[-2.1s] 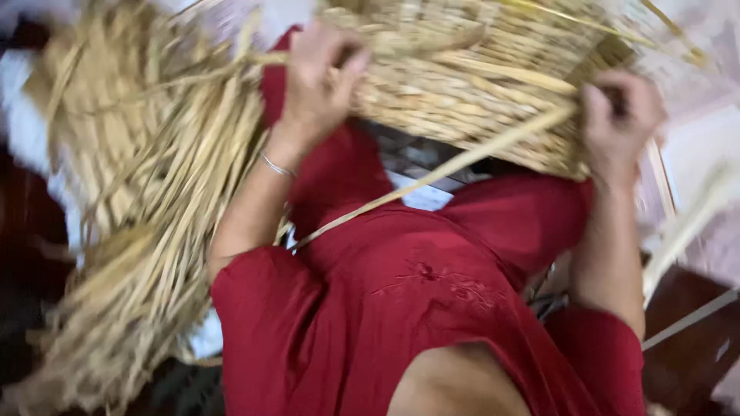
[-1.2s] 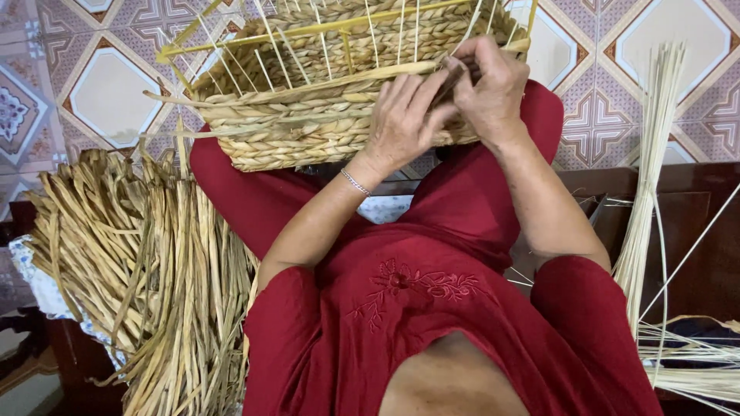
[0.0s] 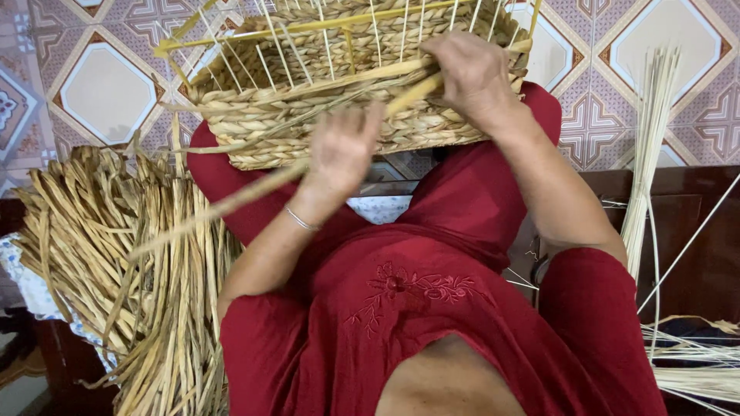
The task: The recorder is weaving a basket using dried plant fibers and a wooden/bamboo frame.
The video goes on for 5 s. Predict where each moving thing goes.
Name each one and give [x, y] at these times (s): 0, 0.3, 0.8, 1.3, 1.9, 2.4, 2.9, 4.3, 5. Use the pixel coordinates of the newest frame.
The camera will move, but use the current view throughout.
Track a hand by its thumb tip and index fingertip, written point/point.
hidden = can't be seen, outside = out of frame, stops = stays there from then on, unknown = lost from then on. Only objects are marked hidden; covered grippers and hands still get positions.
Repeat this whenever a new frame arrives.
pale dried fiber strand: [289, 173] [221, 97] [216, 104] [260, 106] [291, 144] [248, 125] [282, 184] [296, 138] [380, 157]
left hand: [361, 120]/[373, 105] [386, 81]/[401, 63] [411, 59]/[412, 62] [360, 82]/[354, 59] [379, 122]/[374, 92] [376, 83]/[377, 72] [400, 58]/[399, 55] [365, 86]/[357, 54] [392, 107]/[392, 92]
right hand: [431, 57]/[430, 49] [433, 73]/[429, 56] [445, 60]/[440, 48] [422, 79]/[423, 69] [419, 54]/[417, 56] [422, 67]/[424, 59] [432, 64]/[432, 58] [390, 86]/[387, 71] [391, 62]/[388, 61]

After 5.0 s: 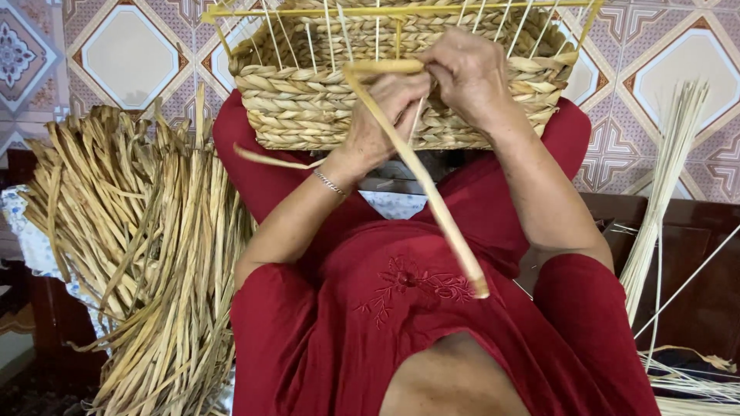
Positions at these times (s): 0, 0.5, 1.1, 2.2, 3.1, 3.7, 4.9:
woven basket with yellow frame: [400, 69] [403, 70] [403, 71] [410, 69] [407, 71] [409, 71] [418, 71]
pale dried fiber strand: [405, 150] [280, 105] [259, 87] hidden hidden hidden hidden
left hand: [423, 102]/[426, 87] [359, 82]/[358, 67] [359, 63]/[355, 59] [399, 38]/[407, 40] [394, 82]/[378, 53] [346, 81]/[331, 72] [152, 97]/[195, 76]
right hand: [429, 57]/[427, 55] [432, 45]/[434, 52] [405, 69]/[405, 63] [398, 63]/[413, 72] [428, 58]/[429, 51] [424, 73]/[410, 57] [413, 80]/[397, 54]

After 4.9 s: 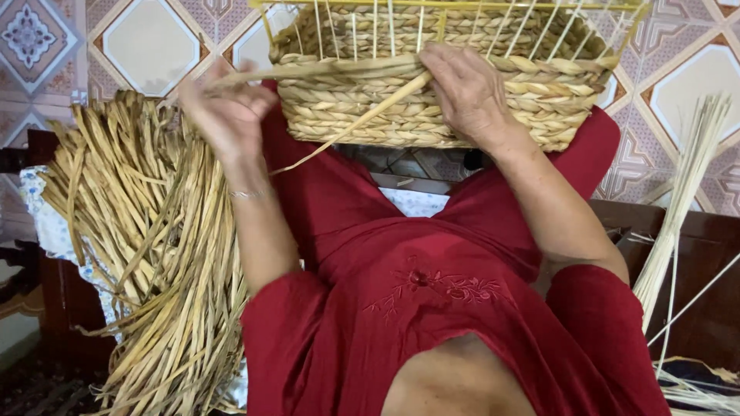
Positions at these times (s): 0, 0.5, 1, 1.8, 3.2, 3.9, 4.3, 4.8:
woven basket with yellow frame: [444, 69] [449, 69] [449, 71] [459, 70] [455, 69] [455, 71] stops
left hand: [173, 82]/[216, 63] [393, 143]/[390, 138] [423, 52]/[415, 58] [379, 118]/[372, 110] [364, 69]/[360, 42] [352, 82]/[354, 72] [390, 49]/[391, 42] [393, 90]/[391, 88]
right hand: [437, 78]/[424, 51] [436, 62]/[438, 53] [451, 63]/[444, 55] [433, 47]/[443, 5] [406, 69]/[408, 68] [399, 68]/[394, 50] [416, 59]/[413, 48] [398, 59]/[402, 55]

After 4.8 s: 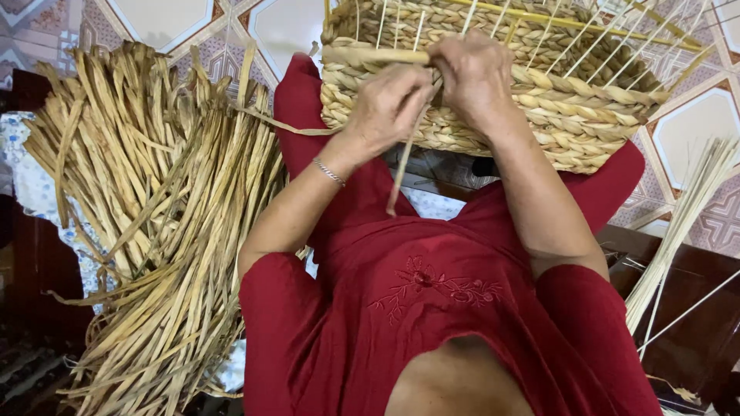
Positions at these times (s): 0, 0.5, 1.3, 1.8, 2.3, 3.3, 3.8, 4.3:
woven basket with yellow frame: [495, 81] [496, 81] [496, 80] [500, 83] [498, 82] [497, 84] [490, 90] [481, 95]
left hand: [425, 85]/[423, 83] [407, 92]/[391, 67] [402, 59]/[406, 50] [413, 83]/[412, 68] [350, 64]/[320, 61] [402, 40]/[394, 33] [367, 65]/[364, 32] [216, 95]/[211, 99]
right hand: [435, 53]/[440, 50] [438, 40]/[449, 11] [432, 53]/[435, 49] [423, 47]/[421, 48] [413, 45]/[420, 28] [421, 58]/[423, 44] [408, 61]/[405, 64] [434, 45]/[424, 48]

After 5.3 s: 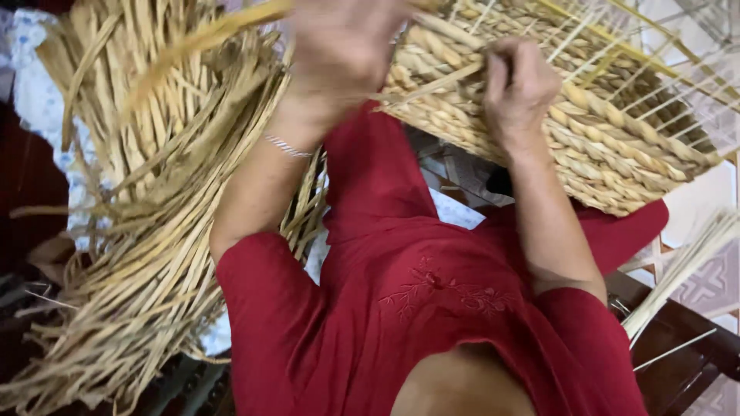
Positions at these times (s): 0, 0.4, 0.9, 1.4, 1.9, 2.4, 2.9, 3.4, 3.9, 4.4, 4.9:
woven basket with yellow frame: [555, 98] [578, 101] [578, 105] [575, 101] [578, 97] [579, 103] [576, 104] [582, 100] [572, 101] stops
long golden dried fiber strand: [231, 25] [279, 5] [293, 25] [274, 40] [277, 46] [280, 75] [276, 80] [279, 76] outside outside [371, 12]
left hand: [390, 18]/outside [483, 51]/[478, 39] [440, 98]/[435, 72] [451, 24]/[462, 3] [474, 22]/[475, 18] [432, 34]/[455, 5] [422, 60]/[421, 51] [416, 79]/[419, 61] [445, 49]/[449, 30] [438, 17]/[442, 27] [451, 59]/[453, 27]
right hand: [499, 46]/[499, 49] [493, 64]/[498, 66] [505, 33]/[513, 28] [483, 48]/[485, 44] [496, 47]/[495, 39] [481, 51]/[482, 46] [487, 35]/[490, 33] [480, 37]/[477, 27] [473, 48]/[472, 39] [478, 43]/[477, 32] [466, 42]/[466, 41]

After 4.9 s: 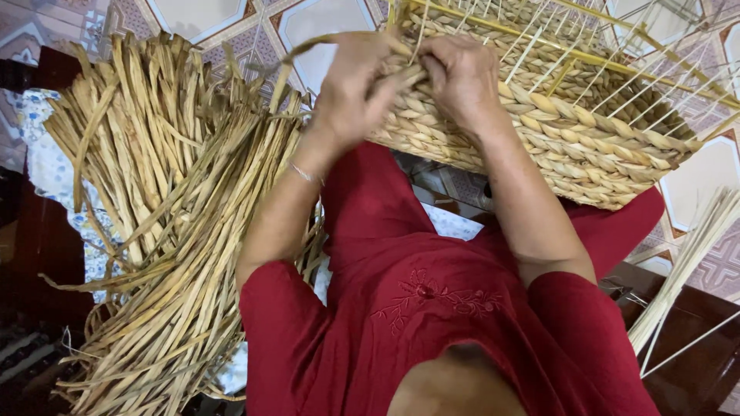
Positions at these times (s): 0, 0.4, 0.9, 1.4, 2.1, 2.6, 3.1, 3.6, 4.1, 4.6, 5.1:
woven basket with yellow frame: [534, 102] [539, 100] [537, 103] [533, 103] [534, 99] [539, 98] [535, 104] [530, 103] [526, 108] [523, 102] [519, 106]
long golden dried fiber strand: [324, 40] [349, 52] [346, 56] [302, 73] [339, 97] [357, 91] [357, 91] [357, 91] [357, 91] [357, 91] [308, 44]
short dried fiber piece: hidden hidden hidden hidden [407, 10] [430, 1] [363, 4] [338, 41] [410, 190] [489, 178] [483, 175]
left hand: [406, 76]/[403, 46] [338, 38]/[336, 42] [374, 93]/[381, 71] [380, 46]/[381, 27] [397, 35]/[414, 16] [372, 25]/[371, 5] [349, 22]/[353, 16] [295, 9]/[338, 18] [432, 103]/[414, 99] [401, 131]/[390, 110] [389, 62]/[383, 44]
right hand: [422, 55]/[422, 55] [431, 40]/[434, 48] [415, 51]/[408, 36] [413, 44]/[418, 23] [383, 60]/[401, 45] [381, 92]/[384, 51] [395, 117]/[391, 112] [404, 117]/[397, 110] [424, 54]/[414, 76] [397, 58]/[408, 65] [401, 62]/[407, 70]

